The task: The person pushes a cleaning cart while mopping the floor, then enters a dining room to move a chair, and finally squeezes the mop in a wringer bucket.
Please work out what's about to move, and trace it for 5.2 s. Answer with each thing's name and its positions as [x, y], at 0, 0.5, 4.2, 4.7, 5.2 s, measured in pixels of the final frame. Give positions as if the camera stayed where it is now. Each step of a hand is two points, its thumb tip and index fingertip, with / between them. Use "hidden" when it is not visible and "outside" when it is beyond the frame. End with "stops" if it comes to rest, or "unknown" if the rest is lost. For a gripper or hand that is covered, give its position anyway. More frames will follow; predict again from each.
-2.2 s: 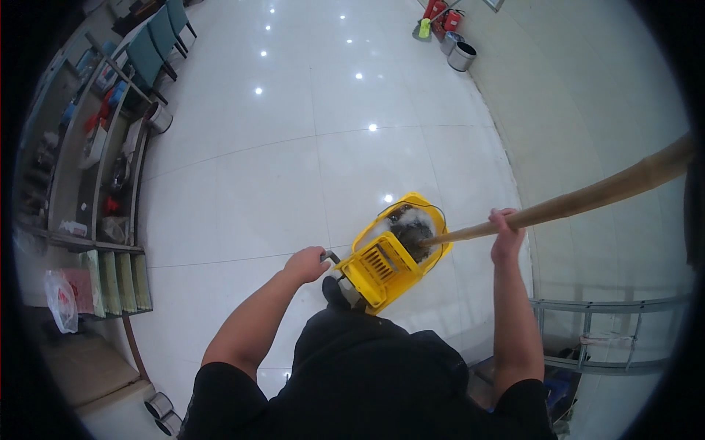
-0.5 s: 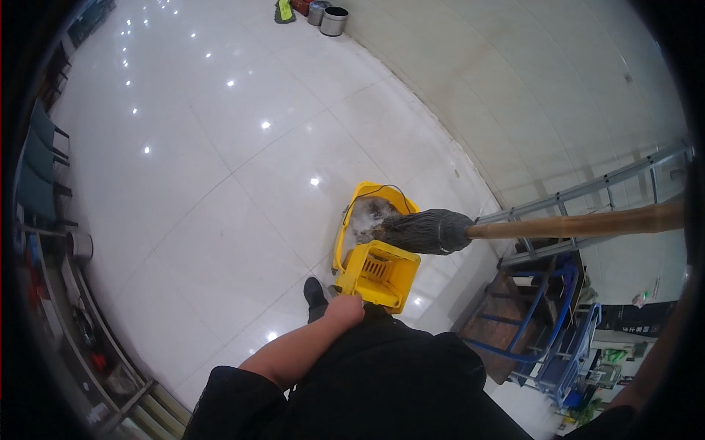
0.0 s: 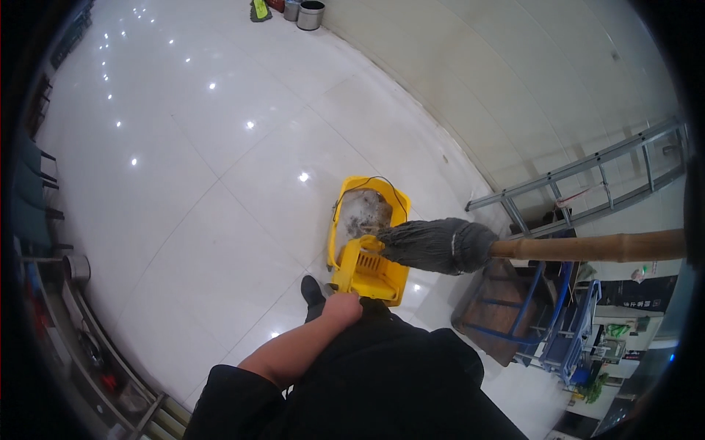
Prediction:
wooden-handled string mop: hidden [495, 278] [463, 273] [491, 259] [480, 276]
yellow bucket's wringer lever: [347, 273] [345, 276] [347, 226] [350, 249] [349, 250]
left hand: [356, 306]/[353, 307] [355, 306]/[352, 308] [355, 208]/[351, 206] [361, 233]/[356, 232] [361, 231]/[358, 229]

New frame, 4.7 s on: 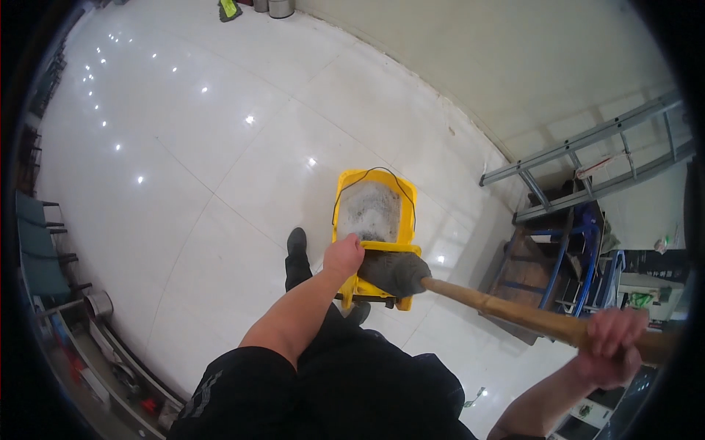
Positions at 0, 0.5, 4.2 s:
wooden-handled string mop: [496, 307] [486, 313] [468, 288]
yellow bucket's wringer lever: [347, 264] [346, 265] [343, 229]
left hand: [357, 246]/[352, 244] [357, 243]/[353, 240] [351, 210]/[347, 210]
right hand: [638, 327]/[632, 325] [628, 376]/[619, 376] [630, 307]/[634, 297]

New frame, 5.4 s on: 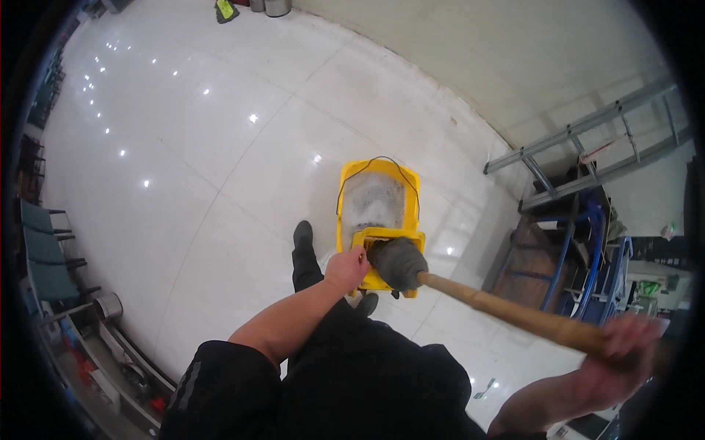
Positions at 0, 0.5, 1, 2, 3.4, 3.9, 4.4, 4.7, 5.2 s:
wooden-handled string mop: [496, 308] [490, 336] [490, 328] [490, 313] hidden hidden [461, 262] [494, 273] [491, 295]
yellow bucket's wringer lever: [354, 267] [353, 268] [353, 266] [353, 268] [337, 215] [336, 215] [346, 218] [354, 259] [352, 265]
left hand: [364, 260]/[361, 257] [366, 259]/[362, 256] [364, 259]/[360, 257] [364, 260]/[361, 258] [347, 201]/[333, 198] [343, 202]/[334, 198] [354, 200]/[350, 199] [364, 257]/[360, 255] [365, 273]/[362, 271]

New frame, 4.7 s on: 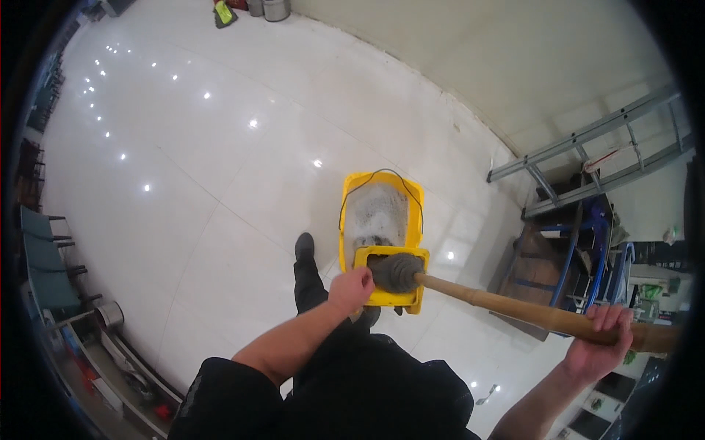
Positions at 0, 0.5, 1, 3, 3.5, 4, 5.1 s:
wooden-handled string mop: [501, 305] [498, 335] [494, 342] hidden hidden hidden [496, 365]
yellow bucket's wringer lever: [358, 279] [357, 286] [356, 285] [333, 226] [336, 225] [347, 231] [360, 281]
left hand: [368, 278]/[365, 275] [369, 294]/[366, 291] [370, 289]/[367, 286] [335, 210]/[331, 214] [338, 210]/[334, 213] [351, 211]/[346, 213] [367, 277]/[363, 275]
right hand: [631, 319]/[623, 325] [598, 365]/[591, 351] [598, 386]/[590, 372] unknown

